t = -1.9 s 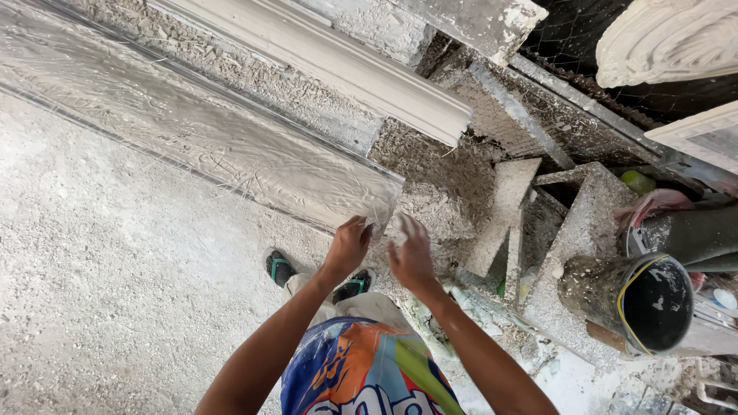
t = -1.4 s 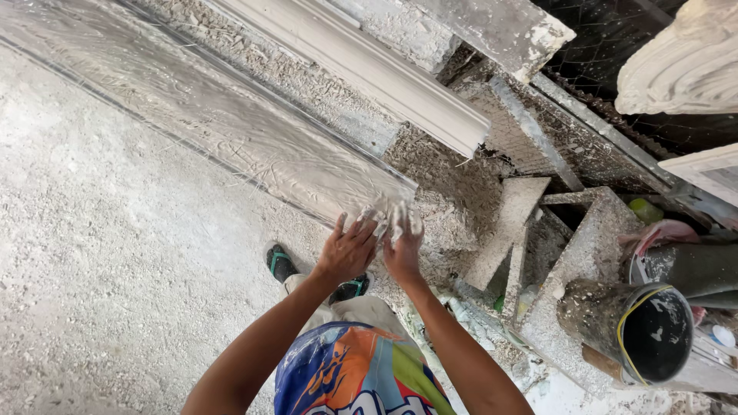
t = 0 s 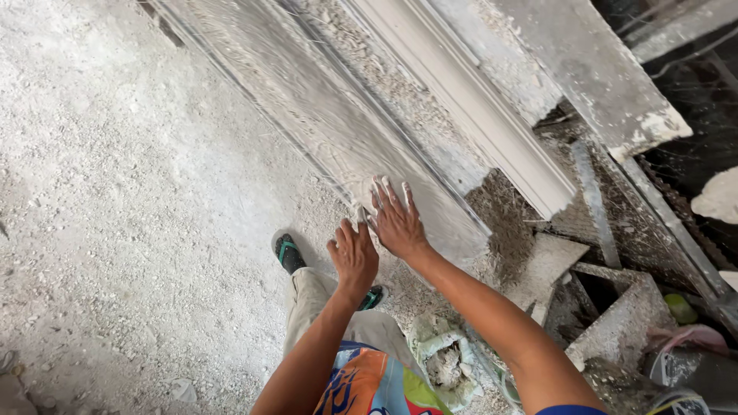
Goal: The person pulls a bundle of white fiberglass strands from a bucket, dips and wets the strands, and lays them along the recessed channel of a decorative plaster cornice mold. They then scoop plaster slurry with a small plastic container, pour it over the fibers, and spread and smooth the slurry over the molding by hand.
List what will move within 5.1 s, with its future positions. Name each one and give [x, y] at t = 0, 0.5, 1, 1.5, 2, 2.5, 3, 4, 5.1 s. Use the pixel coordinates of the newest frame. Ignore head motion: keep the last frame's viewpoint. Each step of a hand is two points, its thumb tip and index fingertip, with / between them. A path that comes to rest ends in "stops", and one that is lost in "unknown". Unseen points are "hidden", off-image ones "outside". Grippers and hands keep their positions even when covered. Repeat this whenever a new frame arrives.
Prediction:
left hand: [364, 239]/[361, 222] [285, 131]/[294, 129] [314, 181]/[311, 164] [261, 111]/[256, 93] [161, 5]/outside outside outside outside outside
right hand: [369, 217]/[373, 189] [306, 124]/[318, 91] [388, 205]/[394, 171] [275, 99]/[275, 71] outside outside outside outside outside

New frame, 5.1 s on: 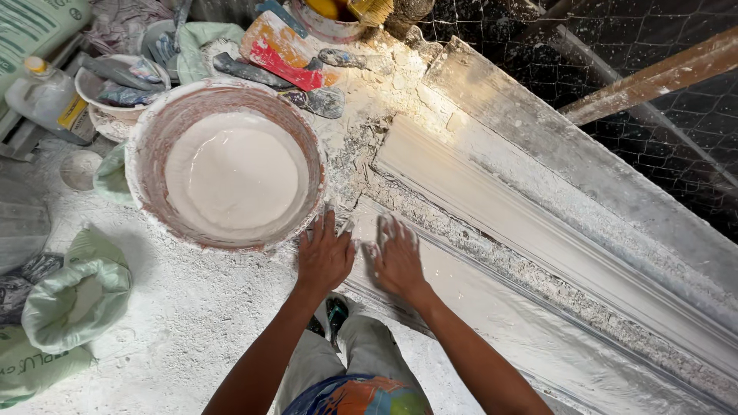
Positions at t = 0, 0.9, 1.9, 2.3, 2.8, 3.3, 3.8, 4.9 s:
left hand: [351, 245]/[346, 234] [426, 276]/[421, 262] outside outside outside outside outside outside
right hand: [374, 244]/[389, 221] [444, 276]/[461, 254] [648, 386]/[652, 365] outside/[702, 397] outside outside outside outside/[679, 409]

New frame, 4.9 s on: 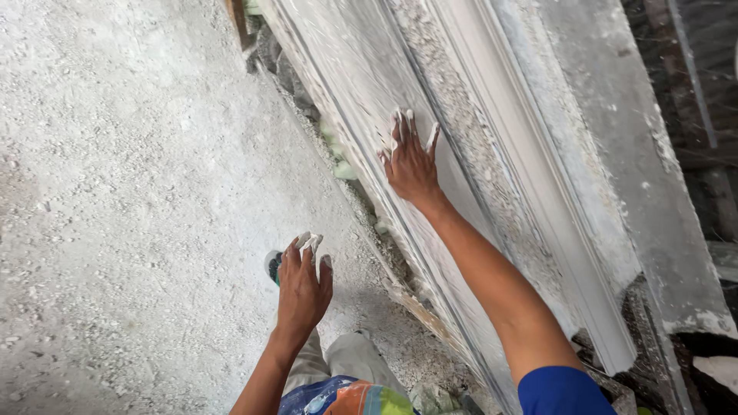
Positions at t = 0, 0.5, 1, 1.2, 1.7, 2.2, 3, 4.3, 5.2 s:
left hand: [326, 260]/[314, 237] [265, 186]/[250, 157] outside outside outside outside outside outside outside
right hand: [381, 152]/[397, 115] [325, 58]/[341, 12] outside outside outside outside outside outside outside

